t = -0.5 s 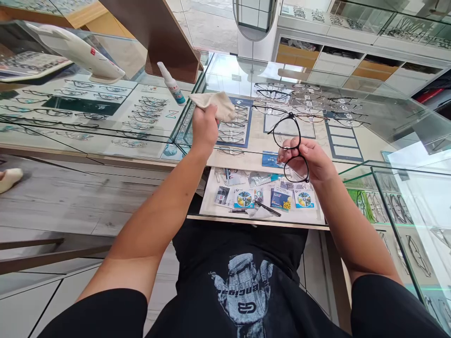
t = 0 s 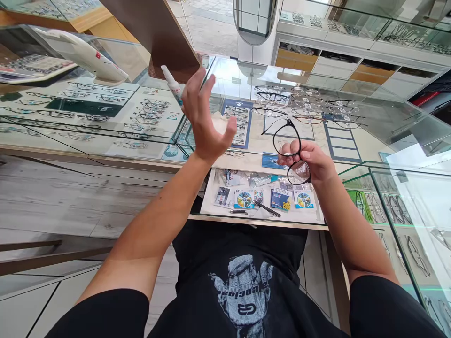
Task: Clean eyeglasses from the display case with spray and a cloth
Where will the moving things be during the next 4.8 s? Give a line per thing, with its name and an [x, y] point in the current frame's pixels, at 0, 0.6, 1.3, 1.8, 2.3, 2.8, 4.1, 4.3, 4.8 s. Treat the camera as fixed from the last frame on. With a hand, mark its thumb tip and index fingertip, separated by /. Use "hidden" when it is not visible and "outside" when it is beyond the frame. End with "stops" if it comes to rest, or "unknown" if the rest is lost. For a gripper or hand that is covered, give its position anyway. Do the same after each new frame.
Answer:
black round-frame eyeglasses: [293, 158] [287, 167] hidden outside outside outside outside outside outside
left hand: [245, 126]/[220, 87] [283, 179]/[274, 148] unknown
right hand: [301, 155]/[298, 162] [290, 166]/[291, 171] unknown

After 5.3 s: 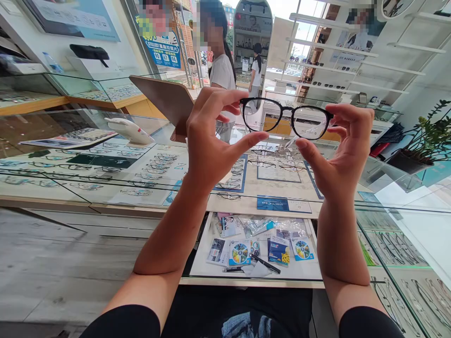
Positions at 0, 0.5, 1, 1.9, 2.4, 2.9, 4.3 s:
black round-frame eyeglasses: [287, 116] [286, 115] [290, 134] [292, 148] [300, 139] [306, 129] [285, 117]
left hand: [269, 139]/[250, 97] [268, 141]/[249, 96] [276, 154]/[270, 112] [277, 159]/[286, 122] [274, 147]/[269, 113] [262, 119]/[266, 130] [286, 122]/[274, 132]
right hand: [296, 146]/[323, 107] [296, 144]/[318, 106] [294, 141]/[289, 134] [288, 150]/[284, 153] [297, 141]/[293, 143] [303, 139]/[293, 143] [274, 138]/[268, 128]

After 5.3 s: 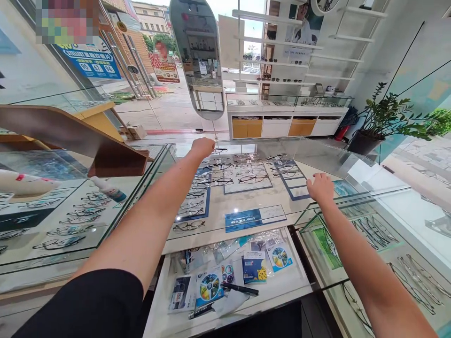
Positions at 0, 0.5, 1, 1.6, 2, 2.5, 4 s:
black round-frame eyeglasses: [217, 148] [236, 143] [214, 153] stops
thin metal-frame eyeglasses: [280, 159] [280, 159] [280, 159] [282, 157] [290, 150] [274, 240] hidden
left hand: [213, 151]/[212, 151] [234, 146]/[233, 144] [277, 158]/[275, 158] [277, 161]/[274, 161] [281, 154]/[278, 156] [267, 248]/[263, 250] unknown

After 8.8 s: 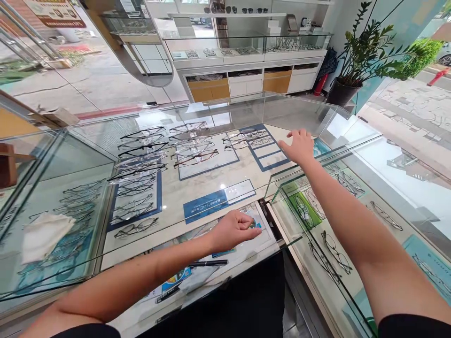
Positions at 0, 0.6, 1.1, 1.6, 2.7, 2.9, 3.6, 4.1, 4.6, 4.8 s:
thin metal-frame eyeglasses: [241, 142] [241, 142] [245, 139] [245, 139] [240, 221] [250, 196] [267, 150] stops
left hand: [263, 232]/[235, 227] [240, 148]/[236, 143] [242, 144]/[236, 141] [245, 144]/[240, 144] [241, 226]/[234, 234] unknown
right hand: [279, 142]/[287, 140] [317, 116]/[316, 126] [333, 114]/[321, 121] [330, 113]/[320, 122] stops

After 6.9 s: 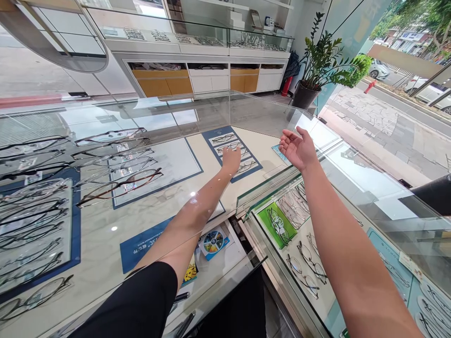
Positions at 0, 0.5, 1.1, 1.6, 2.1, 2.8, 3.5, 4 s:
brown thin-frame eyeglasses: [120, 187] [120, 187] [120, 187] [120, 187] [136, 186] outside [181, 222] [190, 197]
left hand: [235, 161]/[237, 151] [241, 155]/[240, 152] [219, 263]/[186, 279] outside outside outside outside outside
right hand: [296, 122]/[288, 130] [295, 124]/[288, 131] [295, 129]/[289, 135] [233, 148]/[239, 149] [152, 181]/[153, 180] outside [192, 221]/[193, 224] [197, 195]/[200, 197]

